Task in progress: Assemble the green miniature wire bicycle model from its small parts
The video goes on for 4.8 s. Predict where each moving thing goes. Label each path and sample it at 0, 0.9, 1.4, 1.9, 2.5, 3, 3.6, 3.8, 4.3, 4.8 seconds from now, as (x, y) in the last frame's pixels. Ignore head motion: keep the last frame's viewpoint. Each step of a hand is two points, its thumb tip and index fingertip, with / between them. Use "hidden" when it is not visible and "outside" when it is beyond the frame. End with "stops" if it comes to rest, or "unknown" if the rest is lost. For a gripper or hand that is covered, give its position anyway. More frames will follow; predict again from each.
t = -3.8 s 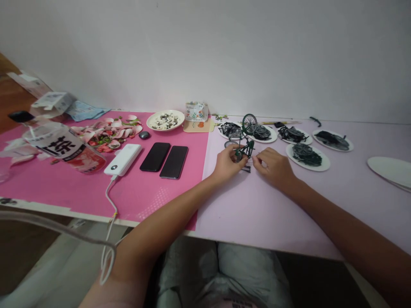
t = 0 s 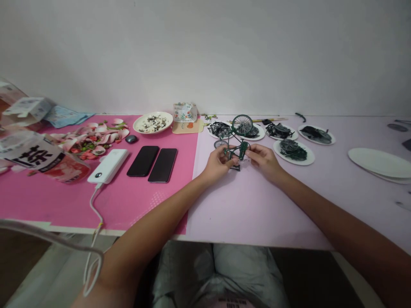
green miniature bicycle frame: (238, 139) (240, 135) (233, 140) (230, 142) (227, 144) stops
left hand: (240, 160)/(235, 148) (235, 154)/(227, 145) (238, 156)/(238, 152) (240, 156)/(234, 150) (242, 154)/(232, 154) (237, 151)/(228, 151) stops
right hand: (243, 152)/(247, 154) (244, 150)/(248, 153) (242, 154)/(246, 158) (241, 156)/(244, 161) (239, 157)/(240, 162) stops

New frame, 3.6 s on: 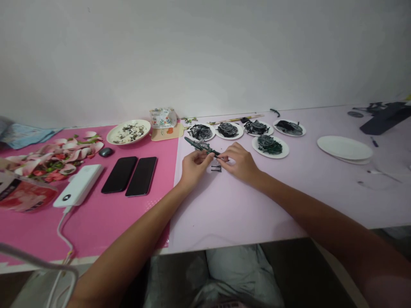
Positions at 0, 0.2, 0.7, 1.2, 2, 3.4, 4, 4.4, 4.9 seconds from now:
left hand: (215, 153)/(209, 154) (215, 154)/(209, 154) (215, 154)/(210, 155) (216, 154)/(210, 155) (217, 155)/(210, 154) (215, 153)/(207, 154) (213, 149)/(206, 152) (210, 146)/(206, 152) (210, 147)/(207, 152)

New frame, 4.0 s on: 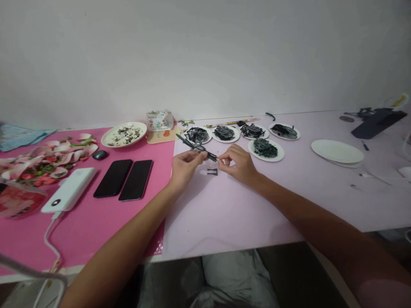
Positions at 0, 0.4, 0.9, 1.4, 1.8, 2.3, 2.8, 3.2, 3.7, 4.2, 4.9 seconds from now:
left hand: (209, 152)/(203, 155) (206, 149)/(202, 155) (206, 150)/(203, 156) (206, 151)/(201, 155) (212, 156)/(204, 156) (213, 162)/(210, 155) (218, 159)/(212, 158) (211, 154)/(207, 155) (212, 154)/(205, 156) (213, 155)/(207, 157) (213, 157)/(207, 160)

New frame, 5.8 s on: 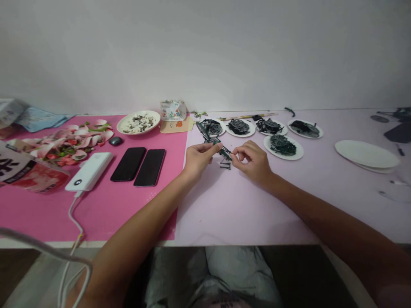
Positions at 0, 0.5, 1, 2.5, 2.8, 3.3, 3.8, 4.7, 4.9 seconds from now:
left hand: (226, 142)/(217, 151) (225, 140)/(218, 150) (228, 143)/(221, 148) (226, 142)/(220, 148) (225, 142)/(220, 150) (220, 140)/(216, 144) (218, 140)/(215, 144) (224, 144)/(218, 148) (224, 144)/(218, 149)
right hand: (233, 154)/(233, 159) (236, 153)/(234, 159) (232, 158)/(231, 162) (226, 158)/(231, 150) (224, 160)/(231, 151) (238, 154)/(254, 166) (245, 160)/(252, 159) (222, 156)/(226, 161) (224, 154)/(223, 158)

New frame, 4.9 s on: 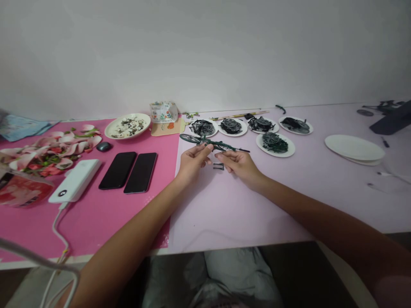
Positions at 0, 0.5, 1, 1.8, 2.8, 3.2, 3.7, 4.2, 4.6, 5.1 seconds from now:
right hand: (217, 156)/(216, 159) (215, 158)/(215, 162) (221, 157)/(220, 154) (223, 157)/(221, 157) (223, 158)/(221, 158) (221, 159)/(221, 158) (223, 157)/(222, 157) (225, 155)/(223, 157) stops

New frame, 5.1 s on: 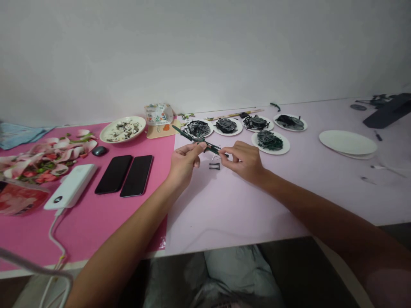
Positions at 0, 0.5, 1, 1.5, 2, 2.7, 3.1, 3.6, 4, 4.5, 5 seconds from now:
green miniature bicycle frame: (200, 142) (200, 142) (196, 142) (184, 138) (186, 137) (189, 135) (190, 136) (190, 136) (190, 139) (196, 142) (198, 142)
miniature spoked wheel: hidden hidden hidden (200, 146) (200, 146) (212, 154) (217, 147) (221, 140) (218, 143) (222, 149) (218, 149)
left hand: (207, 142)/(202, 152) (208, 144)/(203, 151) (203, 142)/(197, 149) (192, 137)/(187, 141) (194, 139)/(188, 139) (197, 141)/(192, 142) (198, 142)/(191, 140) (198, 140)/(190, 140) (200, 140)/(192, 142) (205, 142)/(198, 146) (208, 143)/(200, 148)
right hand: (221, 153)/(218, 158) (221, 157)/(216, 160) (244, 133)/(255, 141) (224, 156)/(218, 151) (207, 165)/(204, 152) (213, 160)/(209, 155) (220, 149)/(214, 148) (231, 146)/(221, 138) (223, 145)/(220, 143) (219, 149)/(218, 150) (218, 150)/(218, 152)

